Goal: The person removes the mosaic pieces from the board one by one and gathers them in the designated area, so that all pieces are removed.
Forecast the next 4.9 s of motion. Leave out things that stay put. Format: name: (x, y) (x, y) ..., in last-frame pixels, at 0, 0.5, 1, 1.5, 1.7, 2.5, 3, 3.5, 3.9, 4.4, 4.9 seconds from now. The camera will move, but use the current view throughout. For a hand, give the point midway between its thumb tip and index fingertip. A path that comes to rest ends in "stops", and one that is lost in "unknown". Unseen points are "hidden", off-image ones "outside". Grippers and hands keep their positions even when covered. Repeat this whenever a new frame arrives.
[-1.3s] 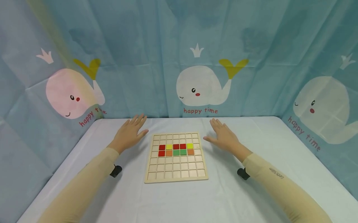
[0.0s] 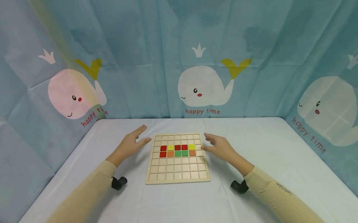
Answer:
left hand: (144, 133) (147, 136) (150, 139) (148, 142) (149, 144) (148, 152) stops
right hand: (200, 141) (198, 143) (196, 145) (193, 145) (193, 145) (192, 147) stops

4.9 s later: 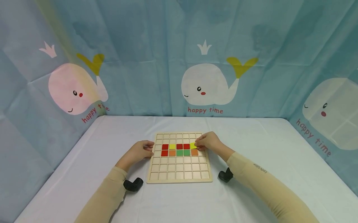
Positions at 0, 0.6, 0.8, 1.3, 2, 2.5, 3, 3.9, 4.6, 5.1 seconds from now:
yellow square tile: (194, 146) (198, 143) (200, 142) (207, 142) (215, 140) (219, 140) stops
right hand: (192, 145) (197, 141) (199, 141) (206, 140) (215, 138) (218, 138) (220, 139) (220, 139) (220, 136) (215, 136)

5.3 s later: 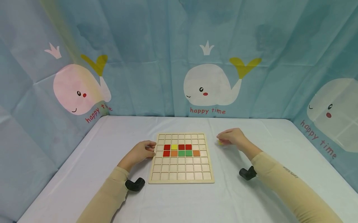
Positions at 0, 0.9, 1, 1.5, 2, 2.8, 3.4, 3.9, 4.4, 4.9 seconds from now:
right hand: (215, 137) (206, 139) (204, 139) (199, 140) (194, 141) (188, 142) (187, 145) stops

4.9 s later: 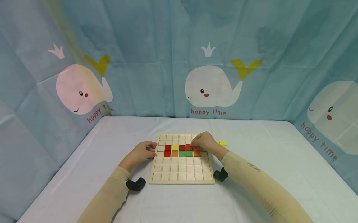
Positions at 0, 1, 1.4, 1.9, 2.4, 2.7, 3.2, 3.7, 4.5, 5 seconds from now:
red square tile: (189, 147) (188, 147) (190, 146) (195, 145) (200, 145) (203, 144) (210, 144) (216, 143) (225, 142) (231, 140)
right hand: (187, 146) (186, 145) (188, 144) (193, 143) (198, 142) (202, 142) (208, 141) (214, 141) (224, 139) (230, 138)

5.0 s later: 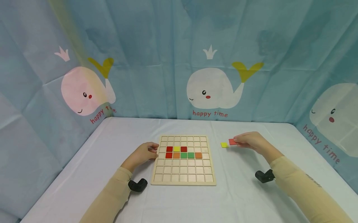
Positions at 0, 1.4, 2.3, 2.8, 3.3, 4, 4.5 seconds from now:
right hand: (232, 140) (236, 143) (236, 144) (236, 143) (233, 138) (216, 141) (209, 142)

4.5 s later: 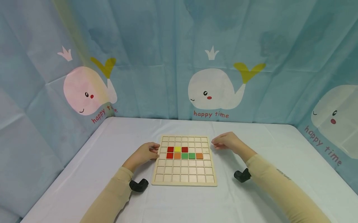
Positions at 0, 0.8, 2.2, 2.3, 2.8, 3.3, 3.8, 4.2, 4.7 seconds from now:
right hand: (210, 142) (196, 144) (184, 147) (184, 148) (183, 149) (183, 149) (182, 147) (182, 147) (188, 145)

